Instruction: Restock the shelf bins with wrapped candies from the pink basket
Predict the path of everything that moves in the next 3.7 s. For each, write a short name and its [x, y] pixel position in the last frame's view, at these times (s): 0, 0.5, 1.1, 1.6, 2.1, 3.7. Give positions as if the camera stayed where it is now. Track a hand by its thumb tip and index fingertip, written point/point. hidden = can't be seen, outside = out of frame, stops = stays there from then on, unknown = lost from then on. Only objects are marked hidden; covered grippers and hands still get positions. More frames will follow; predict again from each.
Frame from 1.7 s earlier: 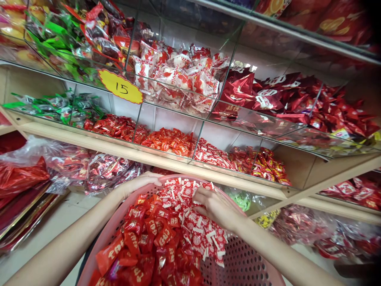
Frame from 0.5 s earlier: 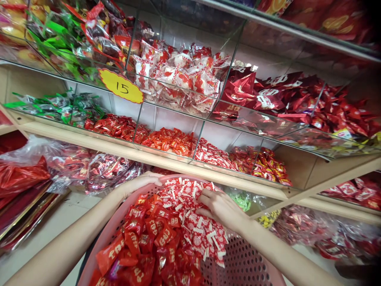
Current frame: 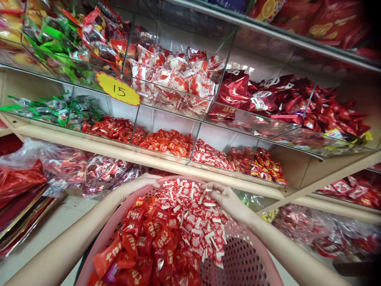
pink perforated plastic basket: [179, 242] [178, 241] [174, 218] [174, 241] hidden [186, 250]
left hand: [159, 186]/[168, 180] [159, 186]/[168, 183] [160, 188]/[167, 186] [153, 195]/[165, 191] unknown
right hand: [208, 193]/[202, 188] [204, 197]/[205, 195] [203, 195]/[203, 197] [204, 199]/[204, 201] [201, 207]/[200, 209] [215, 207]/[212, 191]

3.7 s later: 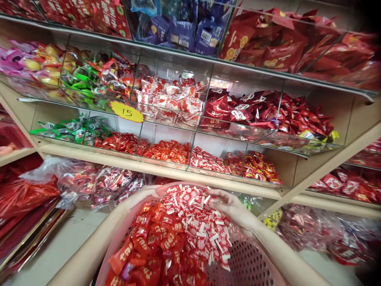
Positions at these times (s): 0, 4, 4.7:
pink perforated plastic basket: [188, 245] [187, 231] [186, 233]
right hand: [211, 205]/[209, 192] [211, 194]/[209, 194] [208, 194]/[209, 196]

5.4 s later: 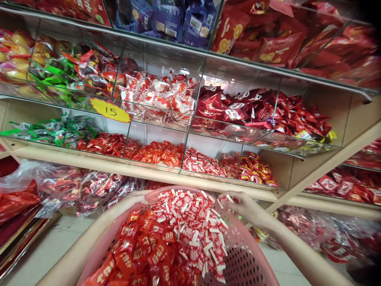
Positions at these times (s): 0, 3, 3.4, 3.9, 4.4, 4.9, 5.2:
pink perforated plastic basket: [176, 246] [178, 230] [179, 229] [180, 229] [178, 235] [178, 240] [178, 238]
handful of red-and-white wrapped candies: [229, 199] [209, 164] [209, 165] [212, 163] [215, 161] [200, 180] [194, 183]
right hand: [223, 202]/[221, 202] [202, 171]/[206, 163] [202, 171]/[204, 169] [206, 162]/[207, 164] [213, 151]/[214, 159] [193, 182]/[196, 183] [188, 186]/[190, 186]

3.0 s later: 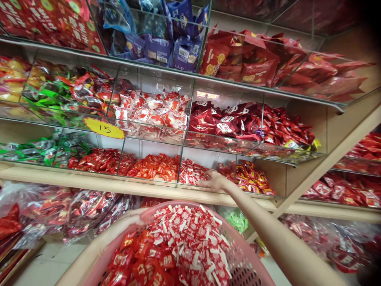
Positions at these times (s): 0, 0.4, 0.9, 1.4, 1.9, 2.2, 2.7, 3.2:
pink perforated plastic basket: [177, 253] [178, 252] [179, 251] [178, 259] [178, 265] [177, 263] stops
handful of red-and-white wrapped candies: [207, 176] [206, 176] [209, 175] [211, 173] [198, 194] [192, 197] [185, 199] hidden
right hand: [199, 183]/[204, 175] [199, 183]/[202, 181] [203, 173]/[204, 176] [209, 164]/[211, 171] [191, 196]/[193, 197] [186, 201]/[188, 201] [178, 204]/[185, 202] [184, 205]/[190, 208]

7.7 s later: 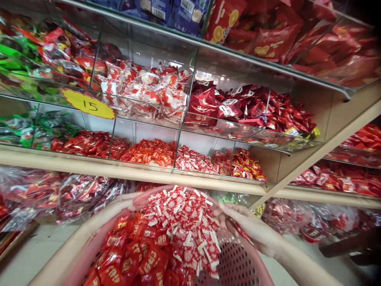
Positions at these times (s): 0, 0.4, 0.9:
right hand: [220, 205]/[218, 219] [194, 236]/[193, 255] [190, 190]/[188, 189]

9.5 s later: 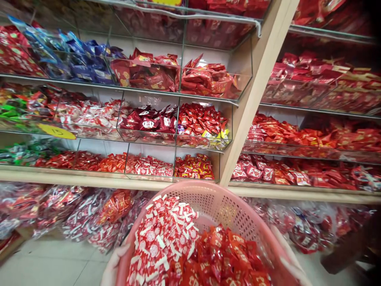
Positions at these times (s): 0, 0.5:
pink perforated plastic basket: [201, 242] [190, 242]

